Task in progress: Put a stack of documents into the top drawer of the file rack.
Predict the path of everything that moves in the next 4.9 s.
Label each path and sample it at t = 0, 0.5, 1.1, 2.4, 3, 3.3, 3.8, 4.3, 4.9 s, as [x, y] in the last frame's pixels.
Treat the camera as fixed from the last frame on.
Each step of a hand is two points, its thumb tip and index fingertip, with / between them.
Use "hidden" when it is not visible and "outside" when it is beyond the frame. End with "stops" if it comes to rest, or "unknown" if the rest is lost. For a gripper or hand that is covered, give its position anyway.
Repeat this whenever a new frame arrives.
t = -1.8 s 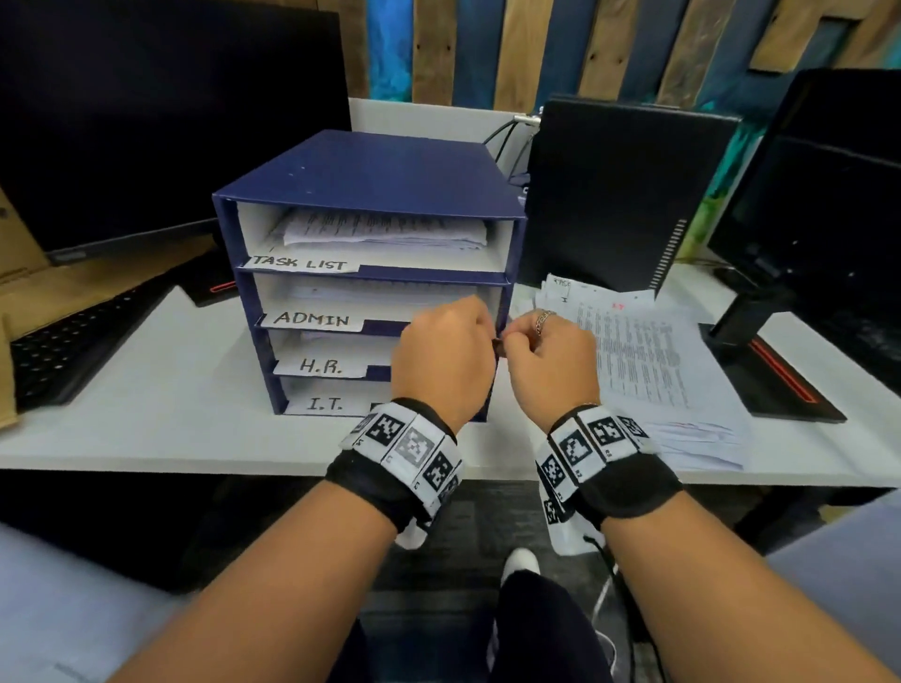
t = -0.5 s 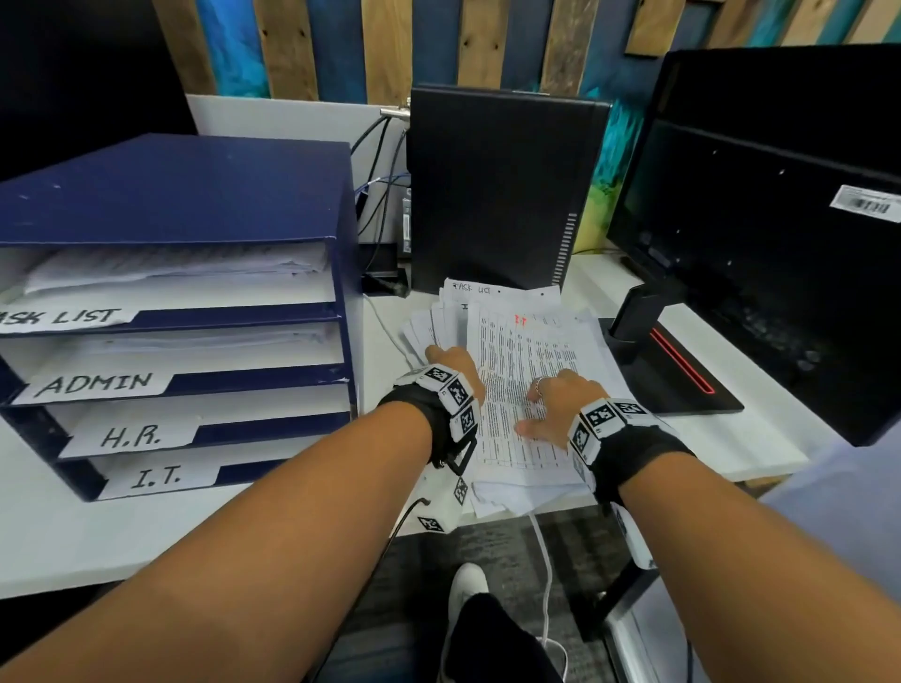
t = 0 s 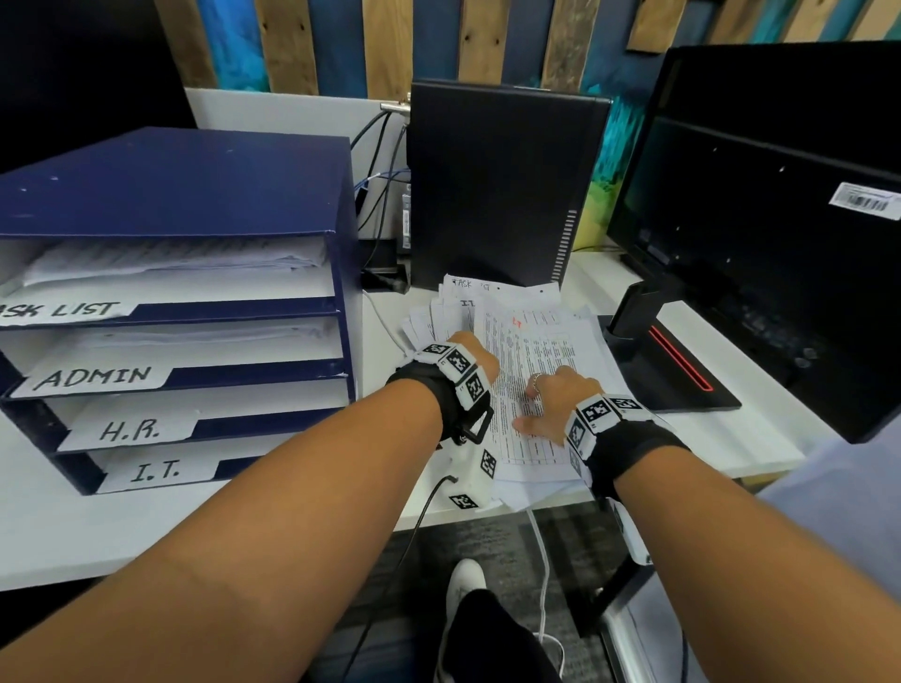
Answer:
paper stack marked I.T. in red: [535, 377] [543, 372] [525, 415] [546, 409] [510, 390] [515, 319] [521, 301] [531, 287] [363, 506]
right hand: [511, 423]/[532, 395] [511, 423]/[535, 398] [538, 433]/[598, 404] [628, 381]/[632, 383] [558, 370]/[598, 337] [576, 310]/[606, 288] [566, 280]/[576, 256] [590, 270]/[604, 238] [467, 384]/[472, 387]

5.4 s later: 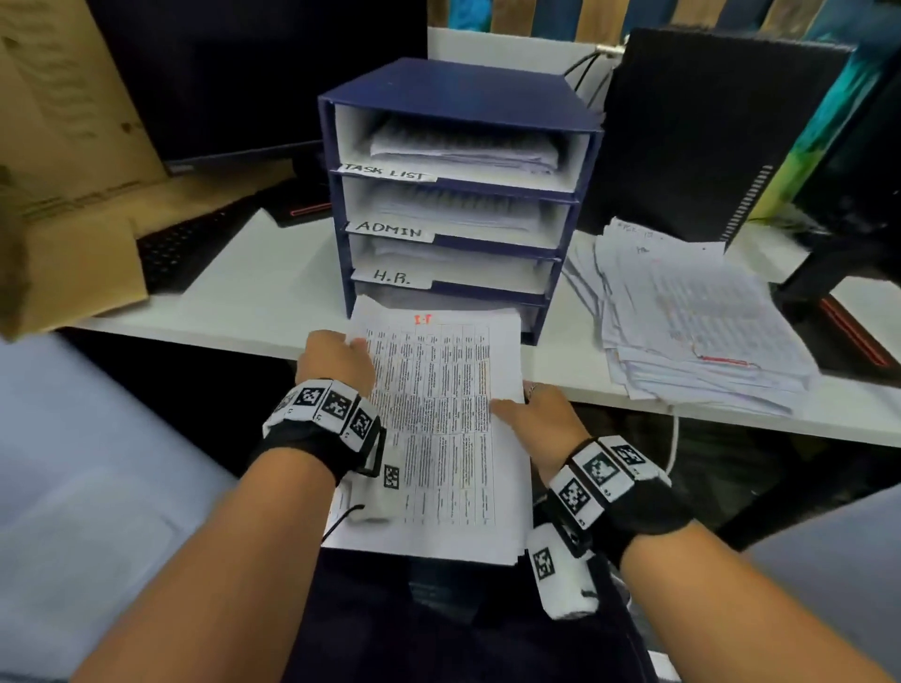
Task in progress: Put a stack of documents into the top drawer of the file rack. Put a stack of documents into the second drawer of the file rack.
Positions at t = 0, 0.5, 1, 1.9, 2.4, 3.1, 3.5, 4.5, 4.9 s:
paper stack marked I.T. in red: [434, 423] [430, 345] [443, 313] hidden hidden hidden hidden hidden hidden
paper stack marked HR in red: [693, 303] [693, 303] [693, 303] [693, 303] [693, 303] [701, 310] [692, 318] [692, 314] [691, 337]
left hand: [357, 343]/[358, 366] [351, 331]/[351, 342] [392, 301]/[384, 312] [538, 327]/[557, 333] [660, 322]/[641, 305] [650, 311]/[644, 310] [650, 322]/[622, 285] [627, 267]/[625, 268] [631, 276]/[610, 277]
right hand: [492, 405]/[486, 396] [497, 325]/[499, 335] [499, 330]/[508, 326] [577, 299]/[572, 317] [692, 327]/[698, 327] [669, 346]/[686, 326] [667, 348]/[686, 328] [669, 339]/[685, 322] [693, 333]/[703, 321]

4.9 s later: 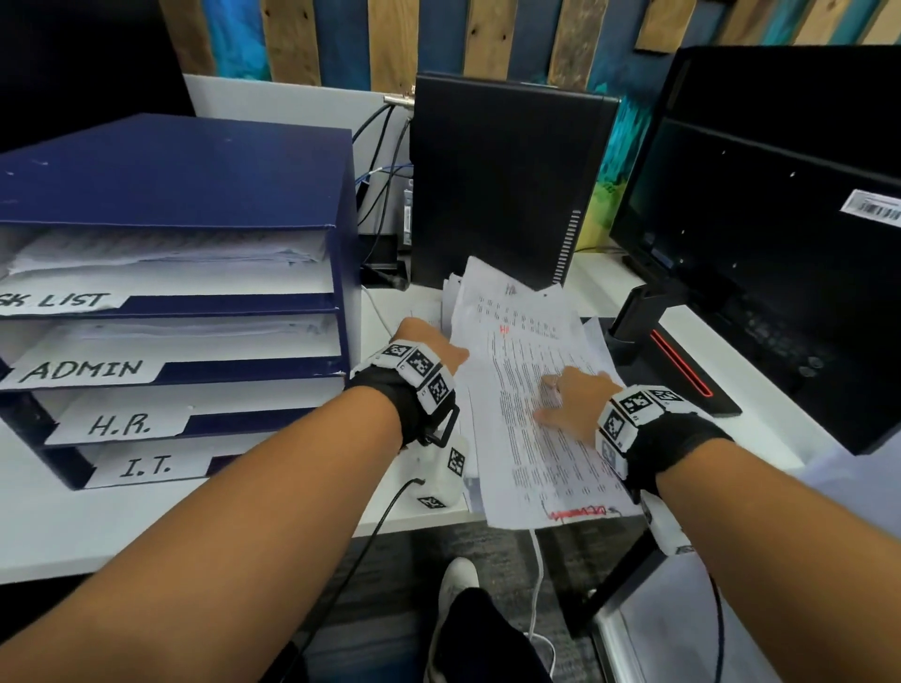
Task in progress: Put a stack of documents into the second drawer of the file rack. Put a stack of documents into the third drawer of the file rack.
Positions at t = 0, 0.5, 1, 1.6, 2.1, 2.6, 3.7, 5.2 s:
paper stack marked HR in red: [535, 408] [512, 406] [496, 376] [464, 425] [238, 613] [186, 493] [171, 390] hidden
paper stack marked TASK LIST in capitals: hidden hidden hidden hidden [512, 358] [512, 358] [512, 358] [516, 376]
left hand: [463, 348]/[442, 352] [423, 387]/[418, 394] [434, 353]/[428, 344] [357, 384]/[358, 384] [99, 523]/[71, 606] [27, 417]/[15, 480] [87, 397]/[106, 401] [461, 364]/[454, 351]
right hand: [534, 406]/[546, 384] [507, 401]/[525, 395] [521, 351]/[561, 329] [550, 399]/[546, 370] [337, 551]/[315, 529] [305, 468]/[281, 462] [263, 397]/[287, 378] [495, 427]/[527, 412]

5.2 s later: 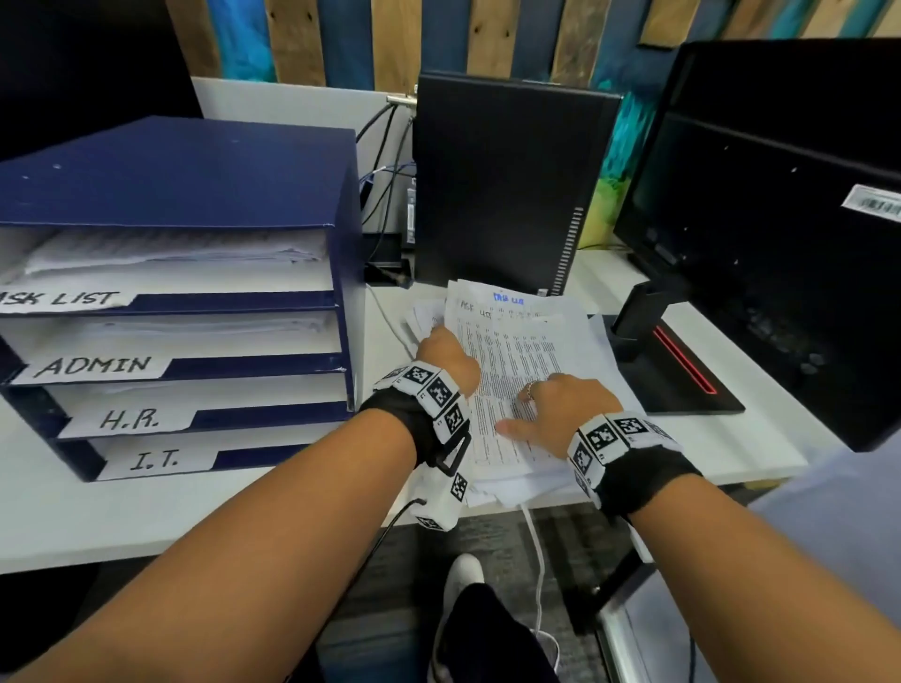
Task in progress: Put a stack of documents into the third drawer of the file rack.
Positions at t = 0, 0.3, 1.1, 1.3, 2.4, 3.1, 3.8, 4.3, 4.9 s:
paper stack marked TASK LIST in capitals: [518, 373] [534, 371] [529, 354] [518, 364] [485, 446] [423, 517] [209, 565] [173, 421] [156, 281]
left hand: [462, 361]/[456, 348] [489, 367]/[495, 361] [489, 344]/[486, 315] [471, 337]/[470, 336] [402, 409]/[405, 390] [304, 463]/[320, 490] outside/[40, 557] outside outside
right hand: [495, 423]/[527, 408] [494, 426]/[526, 410] [497, 423]/[524, 401] [528, 388]/[544, 382] [545, 399]/[598, 365] [519, 462]/[506, 483] [323, 498]/[302, 505] [273, 462]/[249, 457] [284, 319]/[282, 314]

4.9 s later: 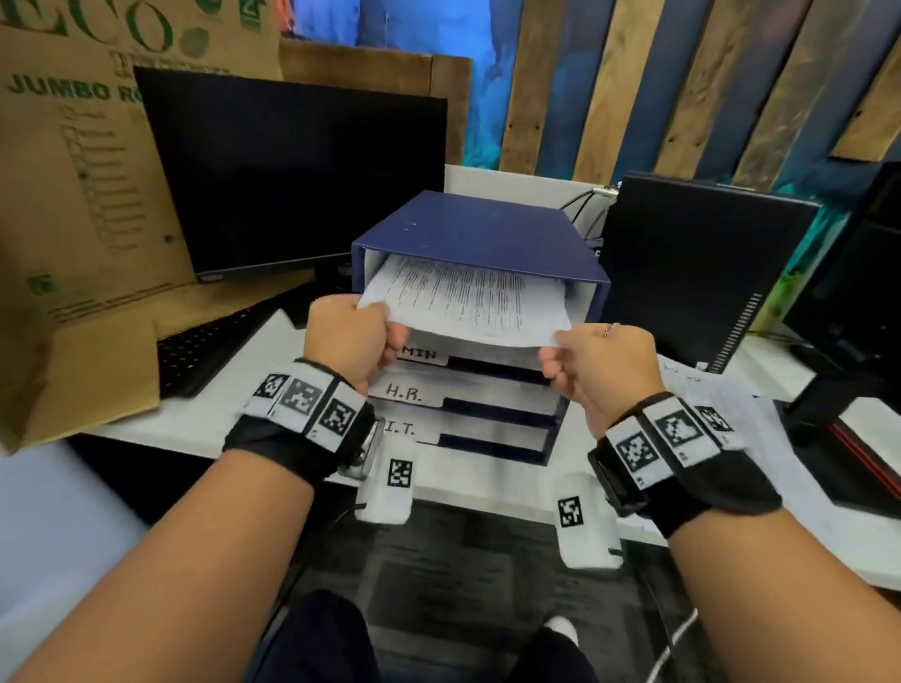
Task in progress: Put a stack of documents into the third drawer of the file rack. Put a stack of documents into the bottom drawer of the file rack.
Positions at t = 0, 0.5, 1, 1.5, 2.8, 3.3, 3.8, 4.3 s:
paper stack marked TASK LIST in capitals: [472, 301] [485, 283] [486, 287] [469, 283] stops
paper stack marked Tasklist with doodle: [732, 415] [732, 415] [732, 415] [732, 415] [699, 437] [707, 433] [720, 417] [652, 463]
left hand: [381, 311]/[393, 314] [412, 276]/[422, 294] [450, 297]/[442, 309] [629, 383]/[619, 404] [634, 408]/[616, 374] [642, 409]/[633, 400] [646, 381]/[649, 377] [561, 410]/[564, 397]
right hand: [557, 340]/[559, 336] [550, 320]/[552, 290] [491, 318]/[512, 317] [658, 402]/[650, 398] [681, 476]/[699, 465] [682, 476]/[699, 463] [759, 413]/[820, 398] [707, 465]/[717, 438]

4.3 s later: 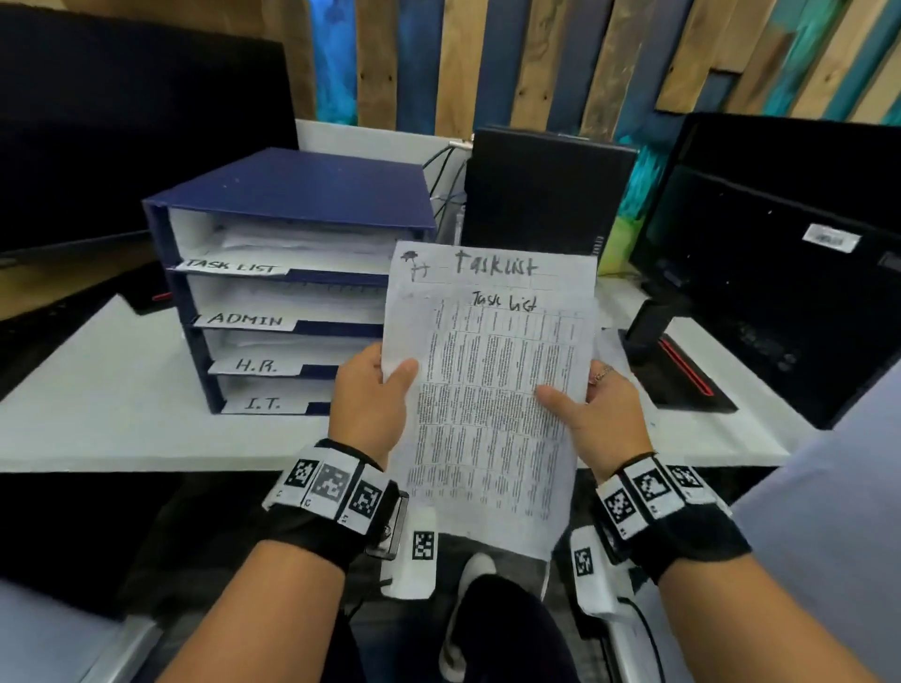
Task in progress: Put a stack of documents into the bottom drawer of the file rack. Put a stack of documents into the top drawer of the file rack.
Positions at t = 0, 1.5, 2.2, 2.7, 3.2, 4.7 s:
paper stack marked Tasklist with doodle: [486, 394] [316, 330] [307, 247] [317, 253] [325, 251] [305, 247]
left hand: [408, 359]/[413, 347] [203, 291]/[215, 324] [221, 228]/[231, 244] [290, 261]/[292, 255] [290, 266]/[287, 282] [515, 378]/[511, 376]
right hand: [540, 390]/[546, 365] [383, 367]/[373, 359] [344, 281]/[344, 246] [377, 267]/[364, 266] [317, 264]/[350, 254] [550, 392]/[564, 389]

